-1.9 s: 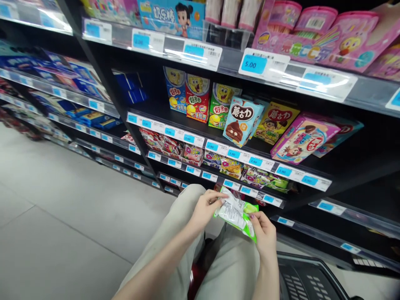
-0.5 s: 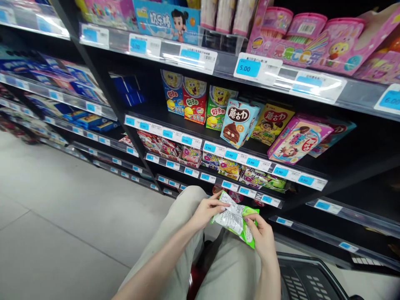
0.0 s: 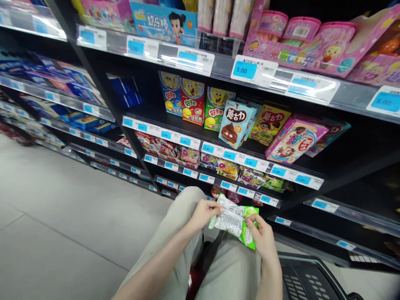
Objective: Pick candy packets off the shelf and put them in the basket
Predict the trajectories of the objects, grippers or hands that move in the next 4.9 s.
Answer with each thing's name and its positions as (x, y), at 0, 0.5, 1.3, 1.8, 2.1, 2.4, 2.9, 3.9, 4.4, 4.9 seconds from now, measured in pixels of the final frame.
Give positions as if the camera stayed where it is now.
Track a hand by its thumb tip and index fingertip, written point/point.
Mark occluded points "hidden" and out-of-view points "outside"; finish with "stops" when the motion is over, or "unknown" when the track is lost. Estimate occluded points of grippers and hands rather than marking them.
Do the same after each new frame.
green and white candy packet: (234, 220) (229, 217) (236, 236) (232, 231) (229, 239) (229, 245) (227, 241) (237, 252) outside outside
left hand: (223, 211)/(225, 211) (221, 208)/(212, 199) (218, 237)/(222, 231) (216, 238)/(221, 233) (206, 254)/(218, 242) (204, 257)/(228, 242) (225, 251)/(226, 240) (217, 269)/(231, 246) (234, 232)/(227, 224) (231, 237)/(227, 230)
right hand: (246, 219)/(247, 226) (241, 216)/(247, 216) (250, 226)/(248, 230) (251, 217)/(250, 226) (245, 217)/(242, 228) (242, 220)/(243, 231) (234, 232)/(238, 216) (245, 230)/(247, 236) outside outside

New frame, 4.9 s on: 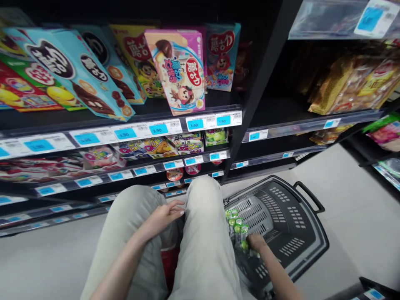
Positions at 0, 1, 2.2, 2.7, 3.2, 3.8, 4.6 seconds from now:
green and white candy packet: hidden hidden (175, 191) (166, 192) (165, 192) (167, 195) (167, 204)
left hand: (184, 212)/(185, 205) (178, 217)/(180, 210) (153, 201)/(170, 187) (150, 205)/(153, 182) (144, 202)/(148, 189) (143, 201)/(153, 196) (145, 207)/(151, 207)
right hand: (250, 242)/(250, 241) (208, 130)/(208, 120) (173, 193)/(185, 171) (176, 190)/(193, 162) (182, 192)/(186, 179) (184, 184)/(189, 184) (180, 193)/(188, 194)

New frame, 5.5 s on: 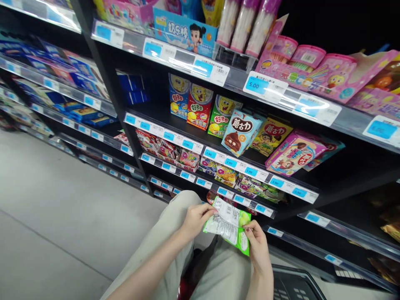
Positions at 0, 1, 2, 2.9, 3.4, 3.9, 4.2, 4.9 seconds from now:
green and white candy packet: (228, 224) (229, 225) (228, 224) (224, 224) (227, 222) (228, 232) (226, 233) (220, 252)
left hand: (215, 211)/(216, 215) (218, 216)/(220, 215) (217, 212)/(215, 219) (216, 209)/(211, 200) (216, 208)/(212, 199) (217, 237)/(218, 230) (215, 236)/(217, 231) (220, 263)/(222, 251)
right hand: (246, 228)/(246, 231) (239, 232)/(239, 222) (242, 223)/(243, 232) (234, 232)/(236, 230) (244, 219)/(248, 212) (247, 220)/(247, 215) (234, 229)/(241, 216) (226, 235)/(228, 231)

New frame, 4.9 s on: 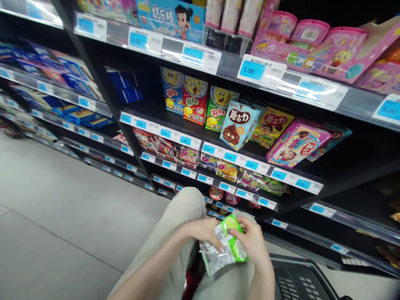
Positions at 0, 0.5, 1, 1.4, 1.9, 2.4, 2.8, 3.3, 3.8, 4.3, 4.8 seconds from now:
green and white candy packet: (223, 246) (221, 249) (227, 222) (230, 225) (236, 229) (236, 230) (237, 238) (280, 288) outside outside hidden
left hand: (223, 256)/(225, 245) (214, 265)/(226, 246) (230, 231)/(229, 207) (225, 246)/(231, 212) (225, 248)/(233, 220) (224, 255)/(235, 219) (222, 265)/(237, 234) outside/(258, 257) (235, 241)/(232, 231) (231, 240)/(233, 232) (226, 239)/(232, 232)
right hand: (228, 229)/(230, 225) (230, 226)/(230, 222) (227, 214)/(230, 207) (232, 214)/(236, 211) (241, 212)/(246, 213) (241, 212)/(246, 213) (247, 225)/(250, 228) outside/(287, 285) outside (294, 262)/(290, 257) (270, 176)/(270, 169)

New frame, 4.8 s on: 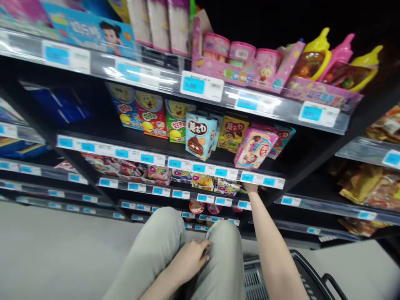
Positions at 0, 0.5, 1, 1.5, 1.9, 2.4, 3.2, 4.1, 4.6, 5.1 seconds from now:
green and white candy packet: hidden hidden (250, 218) (206, 218) (209, 218) (204, 220) (202, 226) (204, 227) (209, 227) (207, 228)
left hand: (206, 256)/(212, 246) (204, 253)/(208, 243) (205, 236)/(208, 229) (203, 236)/(202, 221) (201, 232)/(192, 208) (197, 229)/(193, 208) (190, 227)/(196, 218) (189, 226)/(194, 224) (199, 237)/(201, 220) (193, 230)/(195, 226)
right hand: (244, 178)/(243, 170) (248, 179)/(251, 174) (242, 223)/(243, 220) (215, 218)/(209, 213) (219, 215)/(219, 209) (216, 224)/(225, 206) (212, 227)/(212, 222) (216, 223)/(217, 227) (222, 220)/(222, 223) (218, 230)/(220, 224)

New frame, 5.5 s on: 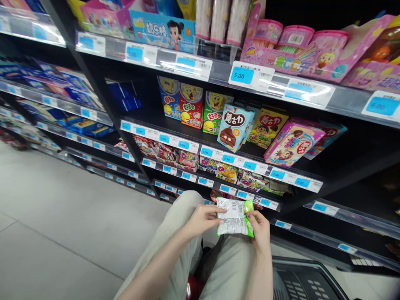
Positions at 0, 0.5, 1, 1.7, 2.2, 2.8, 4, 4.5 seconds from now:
green and white candy packet: (235, 217) (236, 216) (231, 217) (227, 213) (227, 214) (224, 215) (226, 214) (236, 234)
left hand: (223, 222)/(226, 212) (222, 218)/(228, 208) (216, 208)/(220, 211) (212, 200)/(214, 206) (218, 208)/(218, 204) (215, 206)/(214, 212) (216, 205)/(213, 198) (218, 234)/(223, 230)
right hand: (247, 215)/(247, 216) (247, 214)/(247, 217) (243, 217)/(242, 217) (239, 211)/(241, 217) (239, 213)/(241, 219) (235, 214)/(234, 217) (240, 214)/(238, 216) (254, 220)/(259, 220)

